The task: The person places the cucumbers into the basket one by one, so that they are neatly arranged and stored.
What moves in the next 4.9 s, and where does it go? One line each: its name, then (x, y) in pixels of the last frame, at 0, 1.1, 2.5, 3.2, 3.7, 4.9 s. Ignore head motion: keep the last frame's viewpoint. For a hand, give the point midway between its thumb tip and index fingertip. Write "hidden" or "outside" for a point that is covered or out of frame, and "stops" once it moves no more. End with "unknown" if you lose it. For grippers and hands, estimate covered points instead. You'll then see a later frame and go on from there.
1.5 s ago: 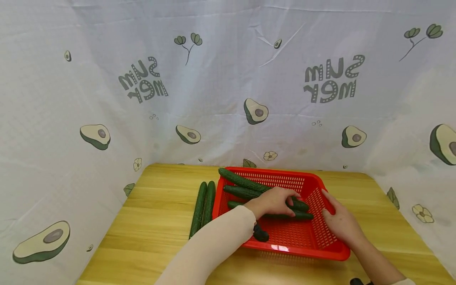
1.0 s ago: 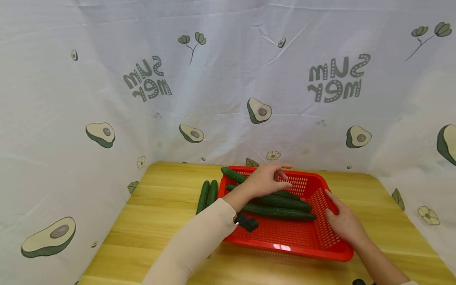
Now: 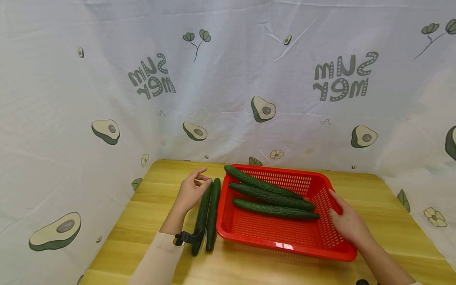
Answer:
green cucumber: (202, 217) (202, 214) (200, 201) (217, 196) (242, 193) (285, 201)
left hand: (218, 176) (211, 201) (209, 187) (227, 185) (252, 188) (293, 200)

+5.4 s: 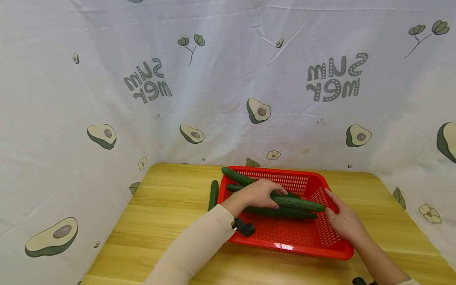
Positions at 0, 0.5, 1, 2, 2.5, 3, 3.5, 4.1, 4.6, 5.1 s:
green cucumber: (279, 201) (281, 209) (277, 217) (273, 222) stops
green cucumber: (213, 199) (213, 199) (213, 199) (213, 199) (213, 199) (213, 199) (213, 199) (213, 199) (208, 218) (207, 216)
left hand: (292, 203) (294, 211) (289, 221) (294, 207) (285, 188) (265, 182) (226, 175) (219, 197) (220, 202) (217, 202)

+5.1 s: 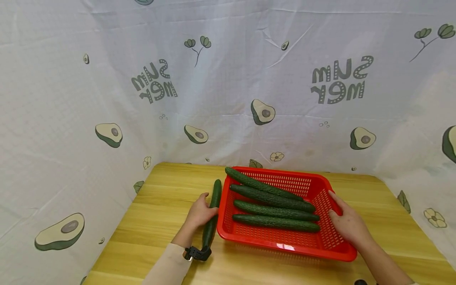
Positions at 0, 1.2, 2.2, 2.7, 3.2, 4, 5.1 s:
green cucumber: (212, 215) (202, 197) (225, 187) (258, 188) (278, 198) (283, 226) (278, 236)
left hand: (220, 202) (213, 185) (242, 180) (274, 188) (294, 202) (300, 227) (293, 205)

